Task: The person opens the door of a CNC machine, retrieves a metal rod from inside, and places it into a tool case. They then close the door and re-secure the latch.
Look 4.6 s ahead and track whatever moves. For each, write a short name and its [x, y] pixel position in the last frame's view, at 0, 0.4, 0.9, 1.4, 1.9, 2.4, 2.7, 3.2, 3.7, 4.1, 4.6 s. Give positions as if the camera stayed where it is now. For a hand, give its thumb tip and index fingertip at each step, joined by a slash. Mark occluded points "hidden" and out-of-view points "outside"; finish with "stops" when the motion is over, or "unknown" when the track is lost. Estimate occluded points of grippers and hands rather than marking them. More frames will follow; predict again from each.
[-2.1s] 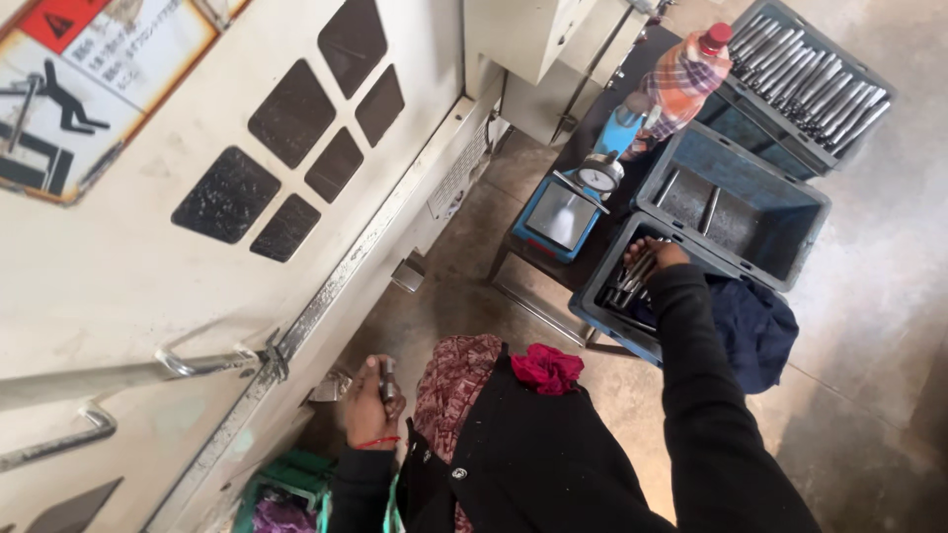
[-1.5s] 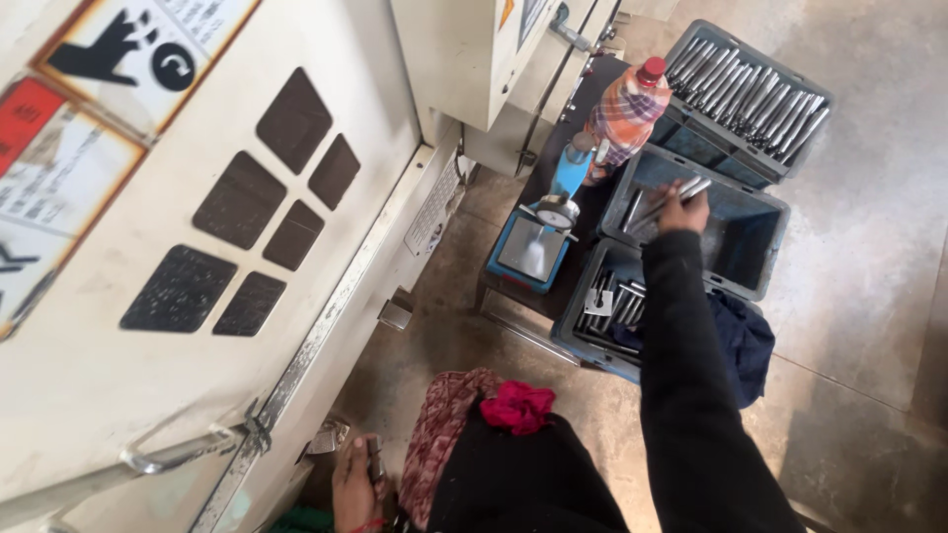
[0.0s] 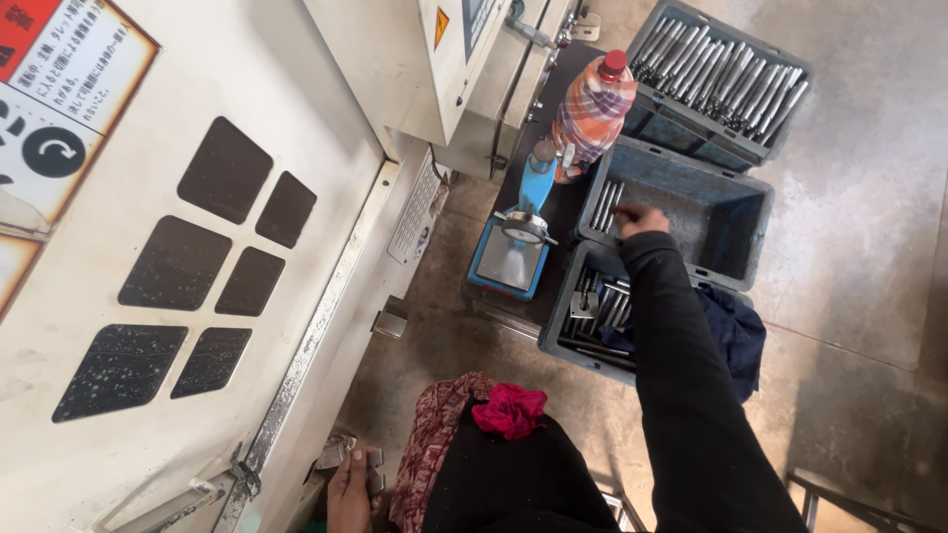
polished steel rod: hidden hidden hidden hidden [627, 308] [621, 312] [604, 317] [460, 378] [478, 390] [448, 390] [450, 381]
polished steel rod: hidden hidden hidden hidden [647, 315] [633, 318] [617, 323] [478, 390] [494, 415] [475, 415] [472, 411]
flat metal snap gauge: [373, 471] [387, 458] [380, 471] [396, 459] [386, 464] [413, 455] [432, 442] hidden hidden hidden [485, 386]
left hand: [359, 443]/[377, 447] [371, 434]/[391, 438] [365, 447]/[385, 452] [380, 434]/[400, 442] [370, 439]/[389, 444] [394, 435]/[411, 433] [413, 432]/[426, 418] [447, 391]/[471, 377] [472, 389]/[494, 370] [457, 389]/[476, 387] [462, 394]/[477, 387]
right hand: [614, 207]/[610, 203] [613, 299]/[620, 271] [589, 334]/[600, 314] [581, 350]/[583, 324] [622, 303]/[616, 289] [614, 309]/[615, 302] [602, 318]/[600, 305] [466, 395]/[468, 380] [476, 395]/[482, 371] [586, 321]/[603, 297] [490, 386]/[479, 363]

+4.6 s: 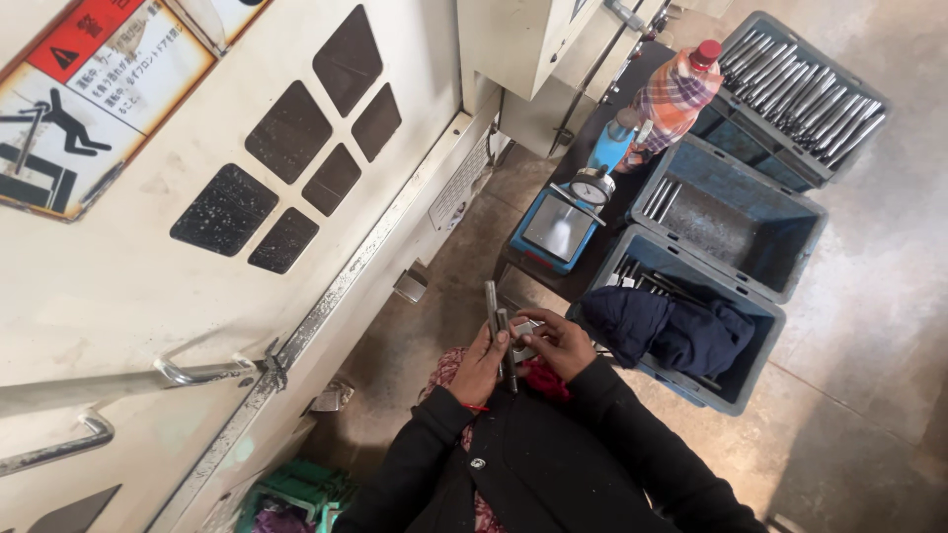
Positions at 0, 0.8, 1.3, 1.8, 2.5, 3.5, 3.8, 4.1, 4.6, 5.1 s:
polished steel rod: [493, 320] [470, 335] [437, 341] [435, 334] [424, 321] [261, 474] [266, 520] outside outside [97, 410]
polished steel rod: [508, 351] [482, 341] [451, 344] [448, 339] [438, 324] [461, 296] [376, 388] [296, 387] [146, 345] hidden
flat metal snap gauge: [521, 335] [547, 247] [534, 234] [550, 240] [619, 281] hidden hidden hidden hidden hidden
left hand: [503, 332]/[516, 331] [483, 331]/[495, 320] [449, 335]/[459, 322] [447, 330]/[458, 318] [435, 318]/[445, 303] [289, 449]/[309, 436] [230, 505]/[300, 458] outside/[276, 486] outside/[160, 478] [51, 370]/[79, 339]
right hand: [527, 335]/[520, 313] [556, 232]/[562, 222] [547, 220]/[554, 226] [557, 226]/[558, 229] [612, 256]/[619, 256] [478, 281]/[457, 285] [379, 364]/[355, 387] [286, 400]/[267, 384] [95, 373]/[88, 362] [27, 358]/[38, 366]

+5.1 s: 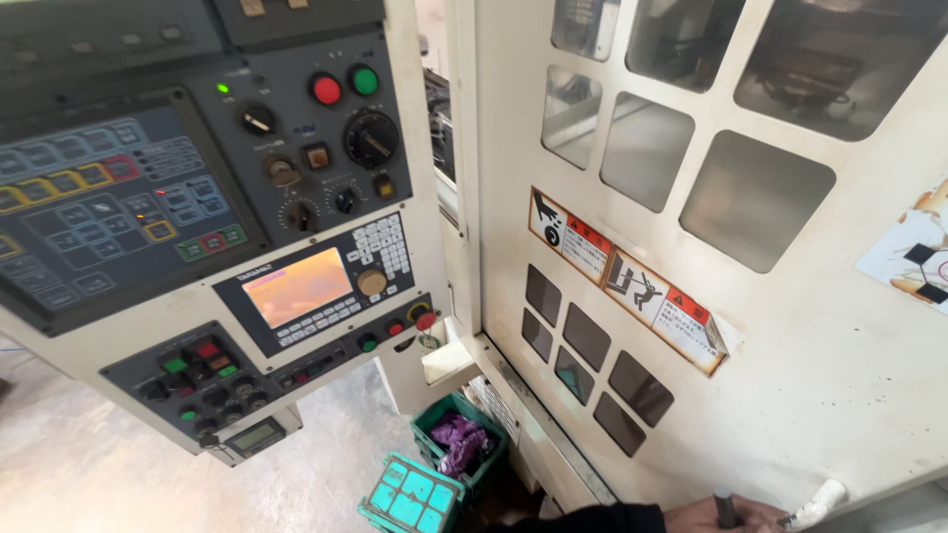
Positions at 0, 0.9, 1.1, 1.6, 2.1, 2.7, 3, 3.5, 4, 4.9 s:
polished steel rod: [726, 511] [725, 524] [728, 526] outside outside outside outside outside outside outside
left hand: [792, 515]/[803, 520] outside outside outside outside outside outside outside outside outside
right hand: [805, 501]/[786, 493] outside/[763, 523] [787, 518]/[798, 527] outside/[824, 526] [751, 494]/[771, 485] outside outside outside outside outside

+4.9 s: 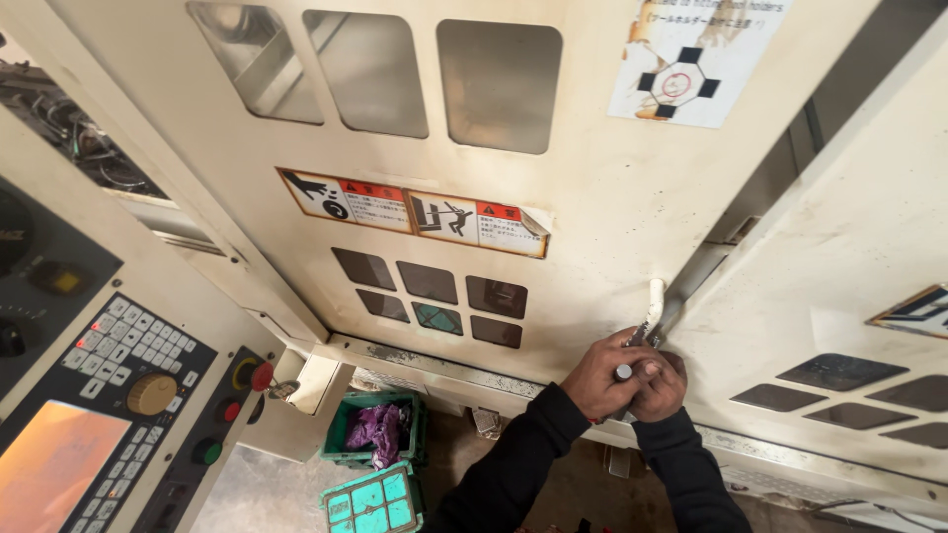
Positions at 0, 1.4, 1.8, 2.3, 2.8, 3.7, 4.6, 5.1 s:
polished steel rod: [622, 373] [615, 380] [615, 379] [619, 375] [621, 369] [619, 365] [591, 364] [603, 371]
left hand: [657, 369]/[663, 368] [657, 369]/[659, 368] [657, 369]/[660, 370] [655, 367]/[660, 360] [654, 364]/[658, 355] [646, 360]/[656, 360] [632, 354]/[646, 372] [646, 364]/[649, 369]

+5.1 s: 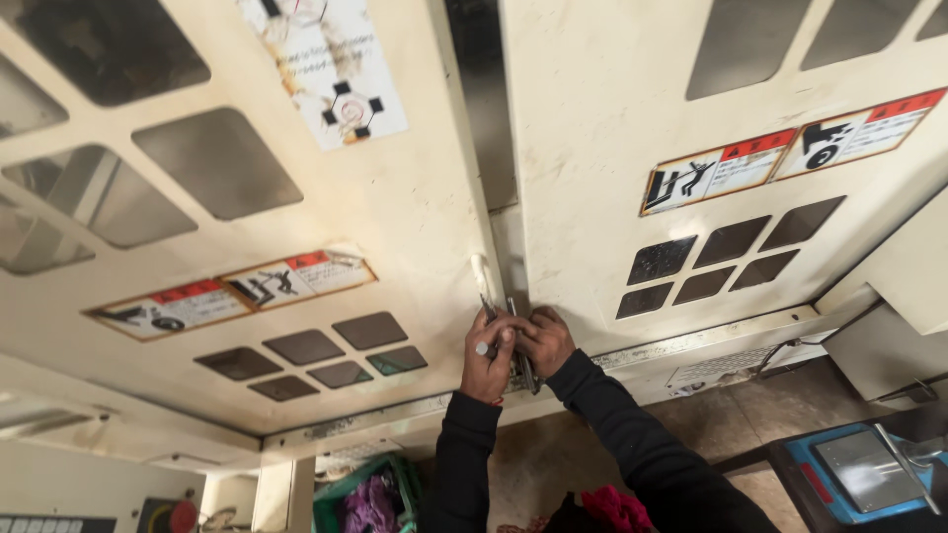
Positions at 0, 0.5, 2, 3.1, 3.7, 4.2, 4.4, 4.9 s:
polished steel rod: [523, 346] [524, 347] [531, 341] [538, 343] [538, 342] [552, 338] [557, 336] [552, 342]
left hand: [512, 327]/[525, 329] [512, 327]/[529, 330] [503, 328]/[520, 327] [500, 329]/[515, 330] [486, 331]/[517, 333] [487, 327]/[516, 335] [485, 333]/[516, 343] [474, 347]/[512, 356]
right hand: [508, 334]/[501, 326] [508, 334]/[501, 327] [517, 334]/[511, 322] [526, 338]/[520, 333] [524, 337]/[513, 327] [531, 337]/[527, 320] [541, 336]/[529, 315] [539, 344]/[528, 325]

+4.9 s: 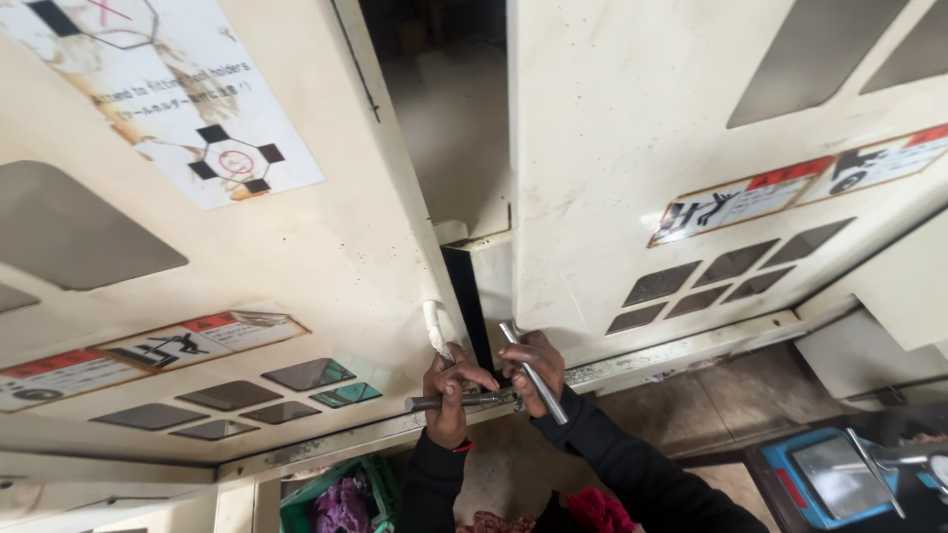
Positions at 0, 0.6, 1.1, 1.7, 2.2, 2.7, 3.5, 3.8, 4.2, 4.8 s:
polished steel rod: [453, 400] [457, 405] [453, 413] [467, 407] [468, 405] [471, 402] [475, 399] [475, 397] stops
polished steel rod: [533, 373] [516, 387] [511, 390] [514, 384] [512, 378] stops
left hand: [444, 385]/[488, 385] [473, 387]/[508, 387] [481, 385]/[505, 386] [497, 374]/[509, 381] [498, 371]/[506, 380] stops
right hand: [519, 378]/[506, 352] [496, 398]/[483, 369] [479, 387]/[473, 352] [487, 372]/[486, 359] [485, 371]/[487, 363] [482, 365]/[491, 359] [483, 359]/[491, 356] stops

